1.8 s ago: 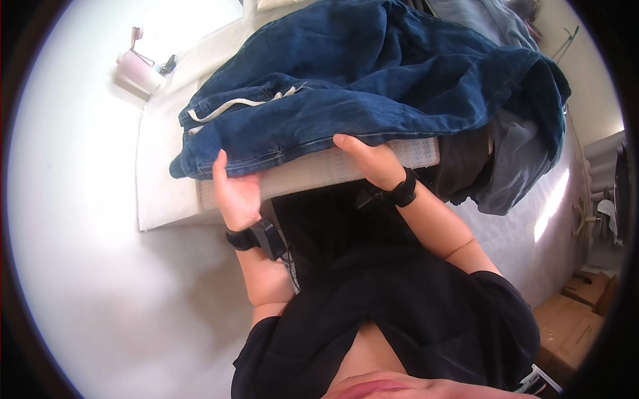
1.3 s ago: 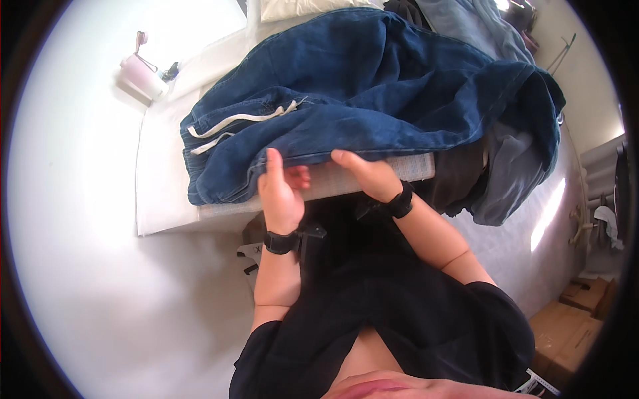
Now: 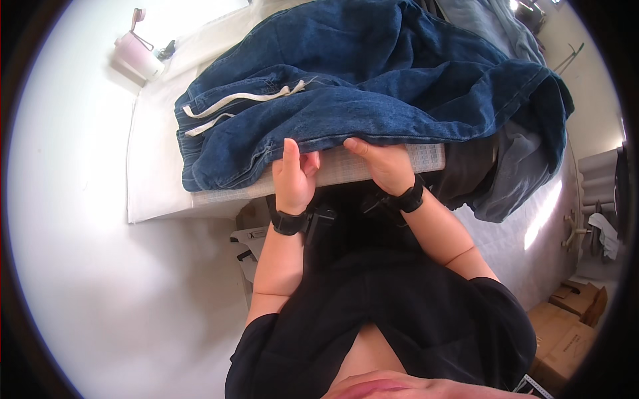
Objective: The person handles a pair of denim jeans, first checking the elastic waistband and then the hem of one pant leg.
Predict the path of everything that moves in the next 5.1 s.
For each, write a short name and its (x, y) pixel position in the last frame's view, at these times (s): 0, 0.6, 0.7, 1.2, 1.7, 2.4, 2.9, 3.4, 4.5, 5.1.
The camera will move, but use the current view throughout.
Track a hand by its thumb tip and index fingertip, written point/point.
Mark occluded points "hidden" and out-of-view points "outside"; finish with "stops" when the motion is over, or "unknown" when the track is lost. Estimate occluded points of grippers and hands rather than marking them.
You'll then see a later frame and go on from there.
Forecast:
dark blue denim jeans: (363, 84) (363, 83) (365, 83) (361, 93) (363, 93) (367, 94) (375, 85) (378, 80) (365, 82) (365, 82)
left hand: (299, 134)/(311, 155) (296, 128)/(311, 144) (293, 136)/(313, 166) (321, 160)/(352, 186) (321, 156)/(347, 173) (336, 167)/(332, 187) (269, 125)/(271, 137) (284, 122)/(303, 136) (315, 129)/(319, 133) (314, 130)/(319, 135)
right hand: (350, 141)/(352, 113) (383, 116)/(372, 134) (384, 125)/(377, 136) (396, 165)/(389, 162) (397, 168)/(389, 166) (397, 163)/(389, 164) (388, 133)/(381, 126) (371, 126)/(366, 130) (384, 117)/(383, 123) (381, 121)/(382, 119)

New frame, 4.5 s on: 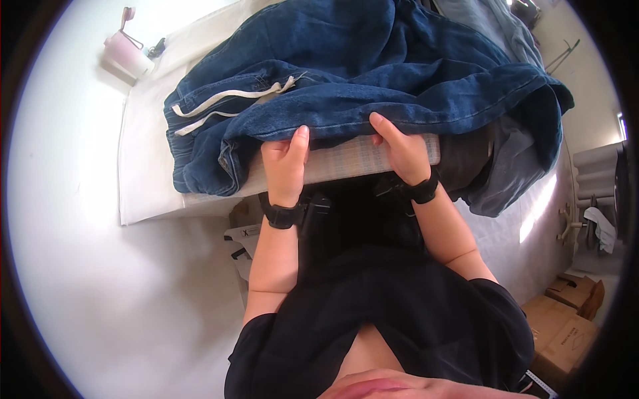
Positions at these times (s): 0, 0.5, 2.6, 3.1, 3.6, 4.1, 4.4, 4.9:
left hand: (307, 125)/(310, 129) (306, 125)/(311, 131) (308, 132)/(312, 131) (309, 132)/(321, 141) (316, 123)/(335, 141) (324, 129)/(340, 143) (323, 132)/(341, 144) (325, 132)/(344, 148)
right hand: (377, 111)/(377, 118) (374, 116)/(376, 113) (374, 126)/(374, 130) (373, 129)/(373, 135) (376, 124)/(375, 134) stops

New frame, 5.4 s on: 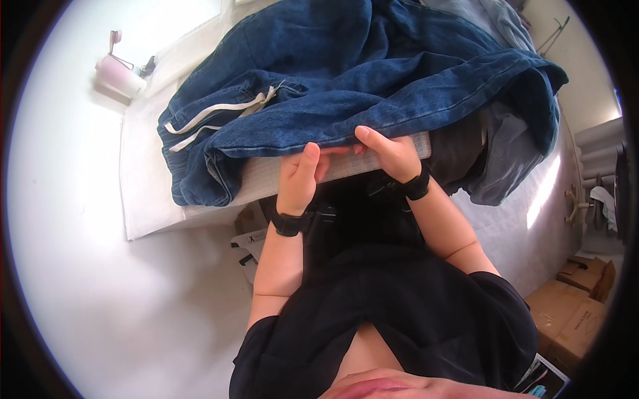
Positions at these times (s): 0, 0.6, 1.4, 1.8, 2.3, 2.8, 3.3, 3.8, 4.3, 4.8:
left hand: (317, 140)/(345, 147) (305, 136)/(326, 137) (313, 133)/(319, 148) (315, 133)/(319, 154) (317, 135)/(322, 149) (329, 139)/(329, 129) (307, 134)/(309, 134) (316, 139)/(328, 148) (316, 135)/(328, 150) (322, 127)/(337, 139)
right hand: (360, 127)/(360, 131) (358, 129)/(354, 132) (371, 114)/(369, 125) (368, 115)/(366, 125) (367, 117)/(363, 122) (358, 124)/(355, 124) (363, 121)/(358, 121) (365, 120)/(361, 117) (364, 123)/(361, 126) (364, 120)/(360, 124)

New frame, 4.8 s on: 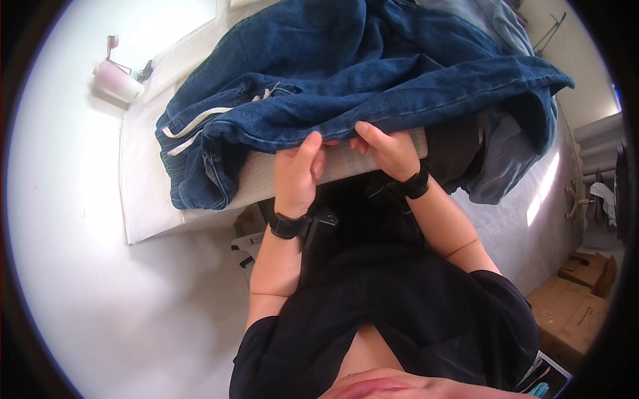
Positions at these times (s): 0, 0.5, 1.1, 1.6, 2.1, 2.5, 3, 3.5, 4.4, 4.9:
dark blue denim jeans: (343, 79) (345, 77) (345, 77) (339, 65) (307, 66) (334, 66) (335, 69) (338, 76) stops
left hand: (318, 131)/(334, 142) (323, 128)/(338, 140) (334, 131)/(342, 139) (285, 110)/(311, 115) (117, 209)/(142, 196) (238, 100)/(254, 114) (234, 122)/(260, 128) (224, 150)/(251, 172) (236, 156)/(267, 198) (258, 152)/(289, 177)
right hand: (360, 122)/(357, 126) (359, 126)/(357, 131) (354, 131)/(354, 126) (510, 74)/(492, 71) (396, 26)/(382, 31) (449, 45)/(442, 55) (349, 133)/(352, 133) (354, 106)/(354, 121) (311, 136)/(314, 119) (299, 137)/(299, 124)

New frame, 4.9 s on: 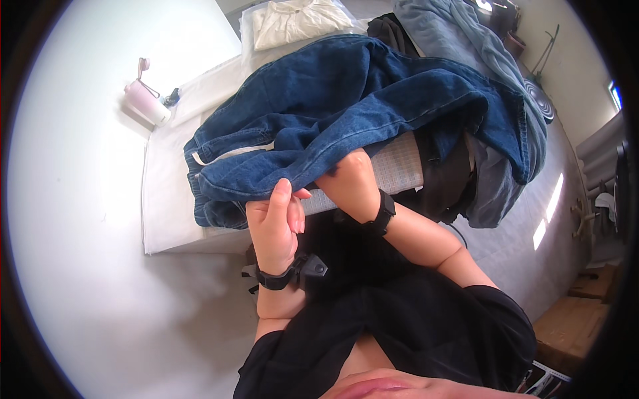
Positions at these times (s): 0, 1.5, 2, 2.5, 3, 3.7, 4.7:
dark blue denim jeans: (345, 114) (336, 110) (336, 108) (333, 111) (334, 109) (332, 109) (336, 116)
left hand: (281, 174)/(305, 196) (302, 170)/(306, 183) (307, 176)/(302, 197) (300, 179)/(305, 182) (304, 182)/(306, 193) (252, 199)/(258, 205) (194, 167)/(194, 165)
right hand: (314, 165)/(314, 155) (336, 163)/(331, 156) (335, 145)/(333, 140) (335, 165)/(332, 152) (317, 160)/(315, 152) (322, 147)/(320, 141) (358, 133)/(355, 123)

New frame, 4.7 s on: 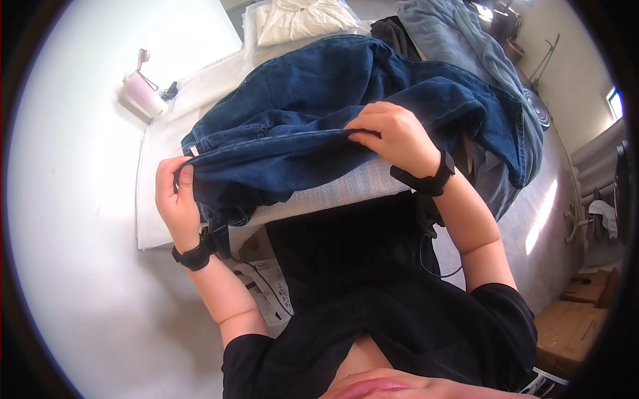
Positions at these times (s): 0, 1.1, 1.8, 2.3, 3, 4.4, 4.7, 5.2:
dark blue denim jeans: (339, 115) (338, 114) (344, 114) (350, 111) (357, 106) (358, 123) (357, 123) (354, 126)
left hand: (192, 161)/(192, 159) (294, 191)/(299, 186) (265, 156)/(259, 149) (223, 161)/(215, 156) (192, 135)/(188, 133) (288, 195)/(289, 183) (277, 193)/(278, 183) (340, 240)/(339, 224)
right hand: (360, 133)/(358, 122) (369, 115)/(369, 112) (385, 133)/(383, 119) (444, 104)/(438, 86) (469, 71)/(465, 67) (366, 152)/(350, 175) (376, 151)/(368, 169) (374, 152)/(373, 175)

